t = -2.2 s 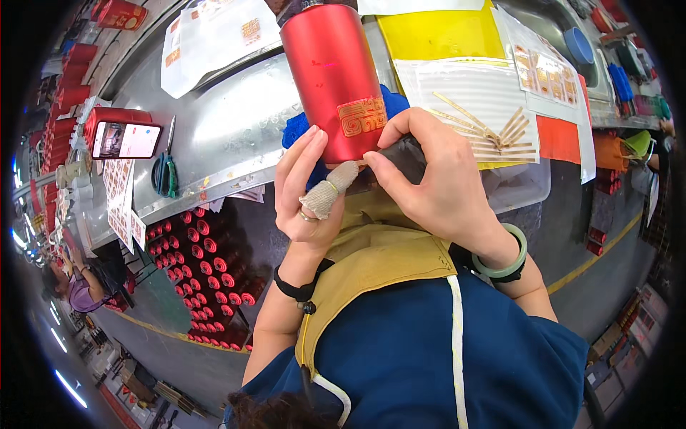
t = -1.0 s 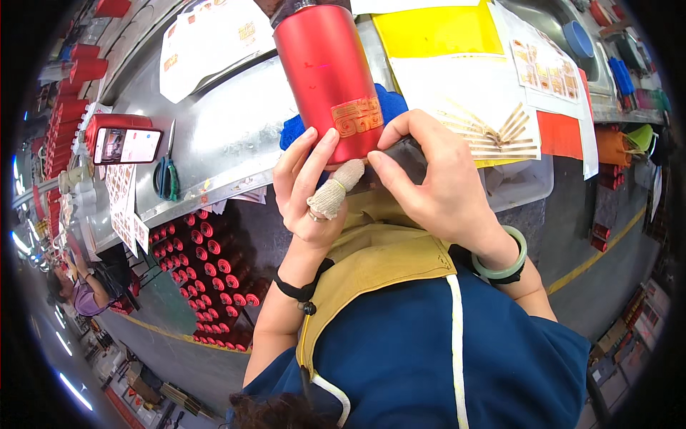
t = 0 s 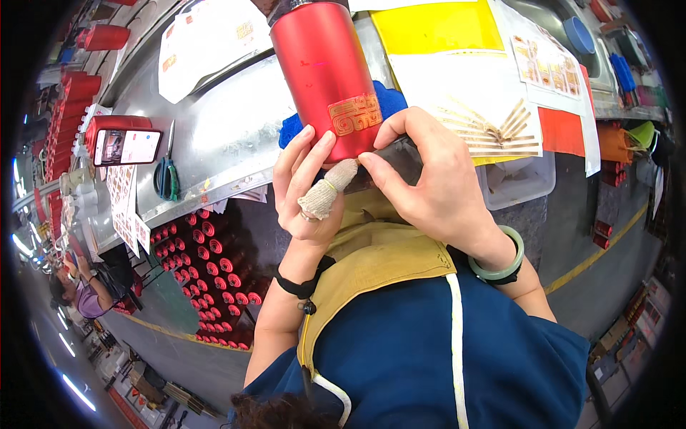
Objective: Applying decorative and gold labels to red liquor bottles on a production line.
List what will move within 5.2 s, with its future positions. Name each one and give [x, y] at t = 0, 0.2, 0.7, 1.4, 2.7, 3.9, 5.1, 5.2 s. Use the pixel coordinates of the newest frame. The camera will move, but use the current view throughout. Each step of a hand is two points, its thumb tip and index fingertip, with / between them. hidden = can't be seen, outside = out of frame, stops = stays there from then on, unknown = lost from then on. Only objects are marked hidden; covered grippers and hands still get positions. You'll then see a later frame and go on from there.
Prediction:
red liquor bottle: [326, 80] [326, 80] [327, 81] [327, 82] [337, 68] [339, 76] [319, 78] [321, 78]
black scraper card: [401, 159] [401, 158] [425, 144] [417, 141] [392, 155] [392, 162] [371, 162] [371, 160]
left hand: [344, 157]/[330, 147] [344, 158]/[337, 145] [343, 159]/[345, 150] [356, 158]/[355, 146] [344, 150]/[301, 107] [367, 154]/[327, 104] [340, 150]/[300, 106] [345, 149]/[307, 103]
right hand: [370, 160]/[387, 141] [374, 159]/[390, 141] [399, 141]/[407, 133] [415, 135]/[413, 119] [412, 173]/[397, 169] [418, 171]/[403, 171] [403, 169]/[386, 163] [403, 168]/[387, 163]

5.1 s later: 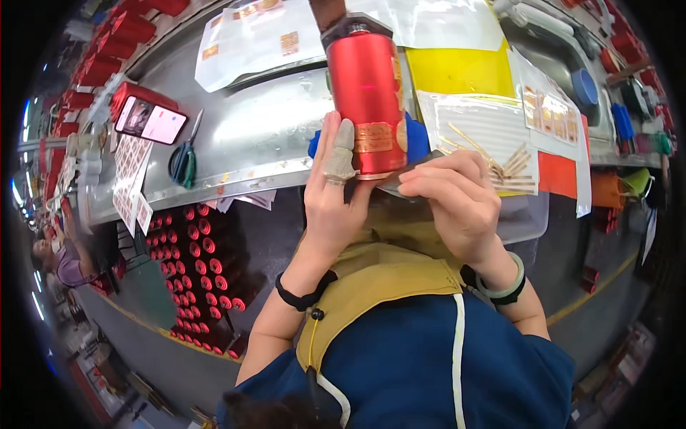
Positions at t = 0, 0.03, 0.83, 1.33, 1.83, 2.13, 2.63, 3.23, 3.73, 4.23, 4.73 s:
red liquor bottle: [367, 102] [369, 102] [373, 104] [352, 100] [356, 93] [342, 99] [373, 106] [374, 107] [376, 89] [375, 104] [376, 111]
black scraper card: [401, 182] [402, 181] [399, 186] hidden hidden hidden [402, 191] hidden hidden hidden [423, 201]
left hand: [370, 170]/[348, 122] [374, 169]/[355, 121] [373, 171]/[370, 126] [349, 167]/[335, 127] [344, 160]/[327, 119] [336, 164]/[322, 128] [369, 172]/[348, 126] [384, 176]/[341, 122] [376, 176]/[330, 117] [367, 184]/[340, 123] [362, 180]/[339, 120]
right hand: [426, 193]/[415, 185] [427, 193]/[416, 186] [424, 196]/[414, 190] [411, 203]/[403, 197] [397, 193]/[395, 191] [398, 196]/[393, 191] [430, 200]/[419, 195] [397, 125]/[387, 102] [385, 158]/[371, 150] [391, 167]/[380, 164] [407, 212]/[391, 212]

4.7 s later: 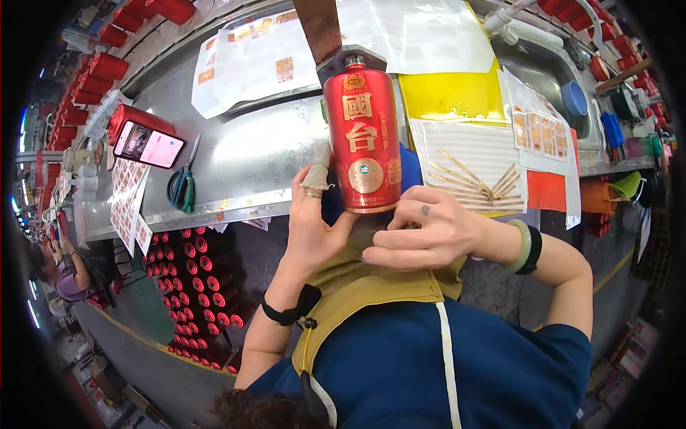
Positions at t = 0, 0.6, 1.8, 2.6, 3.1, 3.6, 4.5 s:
black scraper card: [409, 226] hidden [496, 185] [575, 170] [532, 171] [563, 152] hidden
white sheet of gold labels: [540, 133] [540, 133] [540, 133] [540, 133] [536, 135] [532, 118] [521, 129]
left hand: [351, 205]/[326, 149] [351, 202]/[327, 151] [366, 204]/[348, 144] [366, 199]/[331, 133] [366, 200]/[332, 135] [366, 200]/[331, 135] [357, 196]/[325, 136]
right hand: [395, 237]/[380, 239] [402, 224]/[388, 224] [464, 186]/[473, 163] [563, 169]/[567, 157] [529, 170]/[530, 159] [553, 145]/[552, 145] [574, 205]/[579, 202]

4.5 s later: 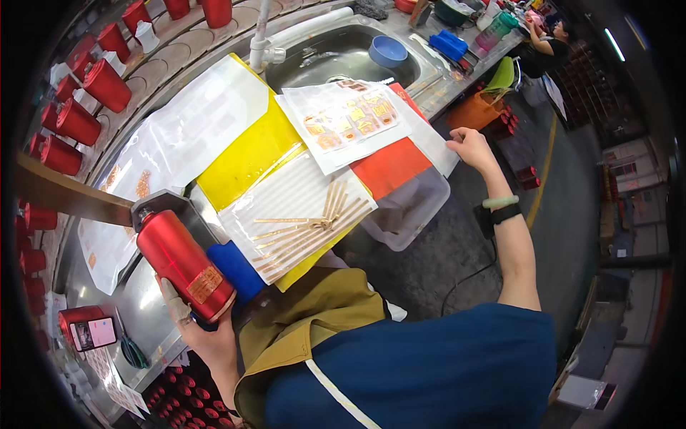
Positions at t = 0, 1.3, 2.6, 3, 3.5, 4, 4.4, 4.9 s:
black scraper card: hidden hidden hidden hidden [215, 195] [201, 207] [193, 213] [192, 215]
white sheet of gold labels: [349, 121] [348, 121] [321, 131] stops
gold square-seal decal: [353, 86] [353, 86] [332, 82] [313, 75] [176, 239] [155, 264] [171, 252] [169, 255]
right hand: [446, 145]/[451, 137] [407, 110]/[407, 112] [344, 74]/[341, 71] [324, 67]/[329, 60] [196, 201]/[179, 209] [160, 230]/[145, 223] [165, 238]/[186, 218] [164, 237]/[185, 221]

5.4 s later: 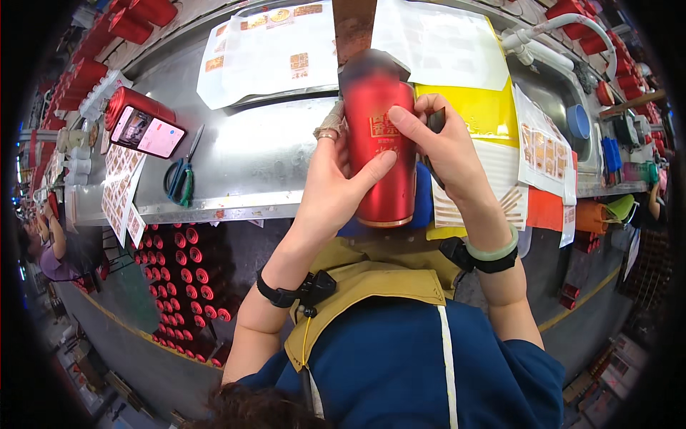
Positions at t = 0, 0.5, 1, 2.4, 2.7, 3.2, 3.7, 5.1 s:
black scraper card: [435, 121] [436, 123] [436, 125] [407, 202] [407, 203] [407, 203] [421, 189] [429, 151]
left hand: [393, 154]/[354, 105] [391, 153]/[354, 105] [388, 152]/[355, 104] [377, 147]/[352, 105] [374, 144]/[354, 106] [376, 144]/[355, 105] [362, 136]/[351, 104] [381, 148]/[355, 109]
right hand: [392, 111]/[407, 112] [391, 115]/[407, 113] [392, 116]/[406, 112] [404, 187]/[404, 166] [403, 188]/[403, 167] [402, 187]/[403, 167] [424, 168]/[419, 149] [437, 117]/[426, 110]

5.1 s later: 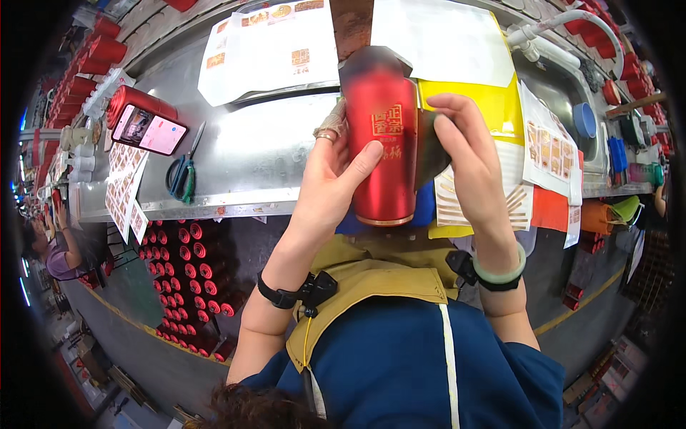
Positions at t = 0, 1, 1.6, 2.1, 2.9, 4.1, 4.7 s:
black scraper card: [431, 148] [408, 201] [458, 159] [428, 104] [425, 155] [445, 46] [460, 96]
right hand: [439, 114]/[428, 106] [406, 182]/[404, 164] [462, 141]/[451, 126] [437, 110]/[415, 73] [442, 159]/[434, 148] [450, 57]/[450, 36] [460, 106]/[464, 86]

